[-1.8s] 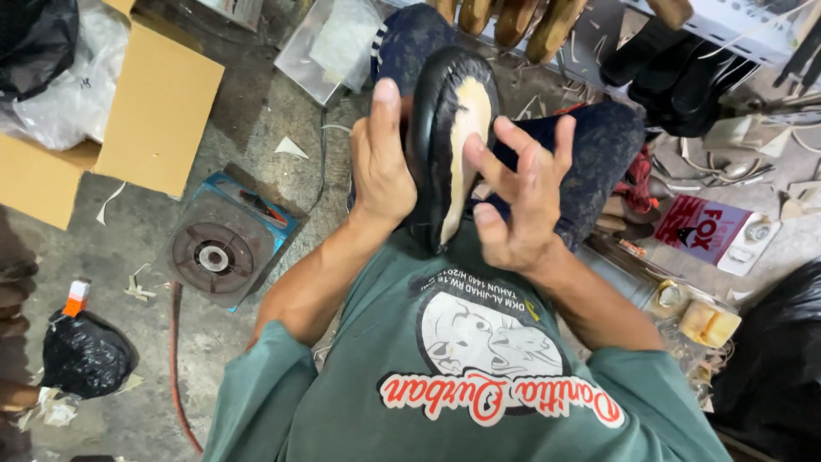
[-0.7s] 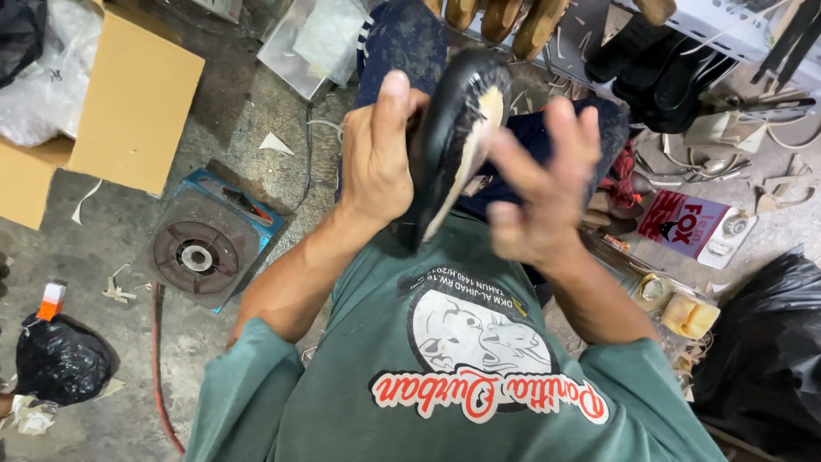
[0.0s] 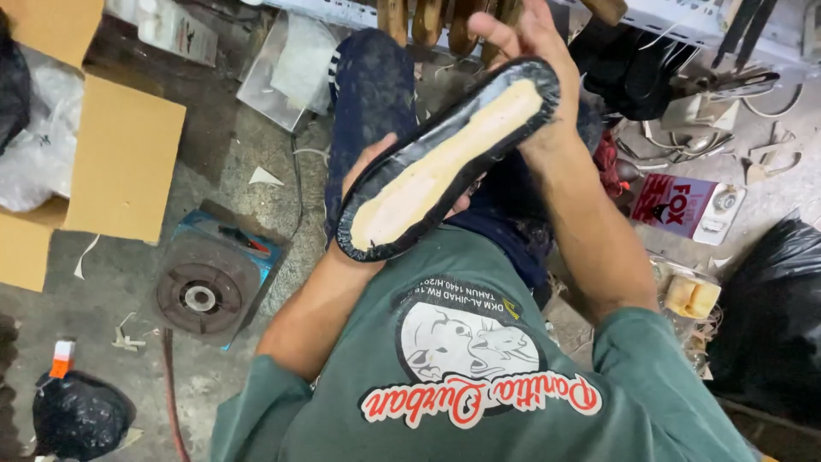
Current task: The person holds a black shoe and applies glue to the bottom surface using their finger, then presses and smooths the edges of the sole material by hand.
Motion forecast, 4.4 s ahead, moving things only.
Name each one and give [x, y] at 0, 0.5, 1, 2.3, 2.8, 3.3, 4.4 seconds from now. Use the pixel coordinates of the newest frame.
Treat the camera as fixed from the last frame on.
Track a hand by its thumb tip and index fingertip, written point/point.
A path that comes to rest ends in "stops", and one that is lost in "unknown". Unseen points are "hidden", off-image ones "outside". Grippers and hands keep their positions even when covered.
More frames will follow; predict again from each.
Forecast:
black shoe with beige underside: [446, 162] [382, 157] [388, 137] [397, 134] [375, 150] [379, 128] [400, 125]
left hand: [384, 136]/[463, 149] [340, 148]/[396, 140] [339, 121]/[412, 120] [356, 122]/[406, 110] [337, 129]/[394, 132] [337, 107]/[404, 116] [360, 96]/[403, 102]

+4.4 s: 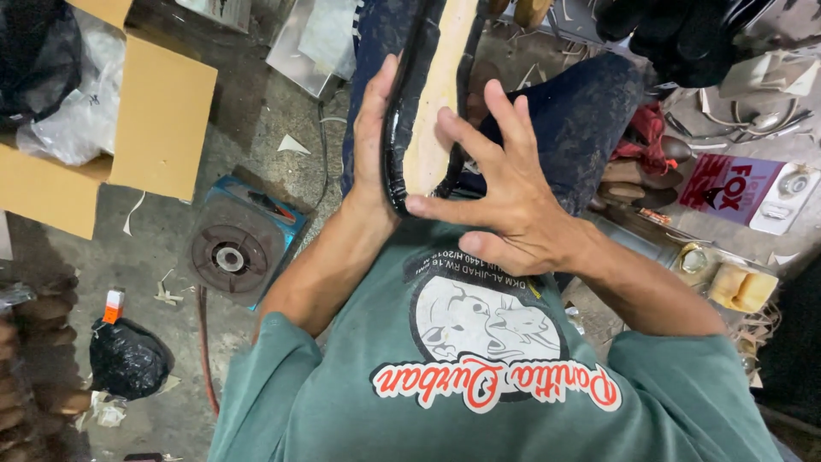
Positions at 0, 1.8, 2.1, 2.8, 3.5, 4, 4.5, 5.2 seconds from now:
black shoe with beige underside: [434, 92] [404, 150] [417, 139] [439, 143] [425, 117] [401, 88] [416, 89] [453, 108]
left hand: [393, 60]/[438, 67] [360, 138]/[419, 134] [370, 123]/[443, 120] [384, 129]/[435, 102] [373, 105]/[452, 103] [349, 72]/[430, 64] [364, 70]/[422, 76] [404, 98]/[422, 43]

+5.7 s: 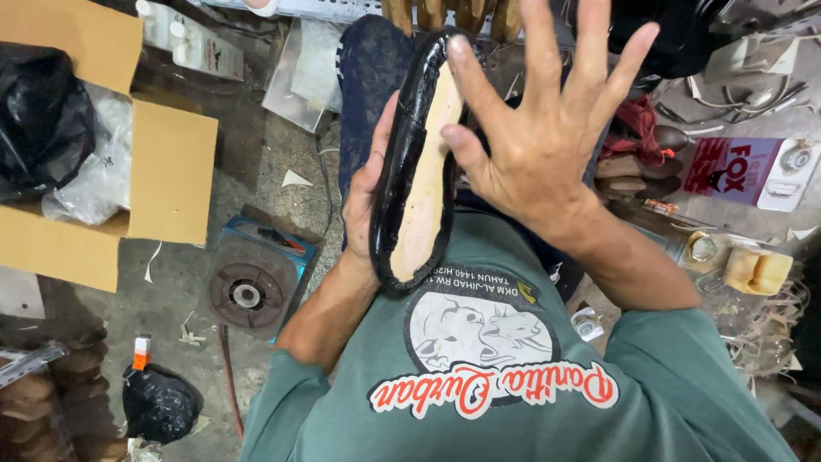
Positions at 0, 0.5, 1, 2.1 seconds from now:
black shoe with beige underside: [421, 162] [418, 176] [374, 70] outside
left hand: [375, 157]/[398, 99] [378, 147]/[455, 147] [301, 91]/[329, 30] [592, 64]/outside
right hand: [447, 150]/[445, 55] [548, 32]/outside [514, 104]/[557, 45] [811, 156]/outside

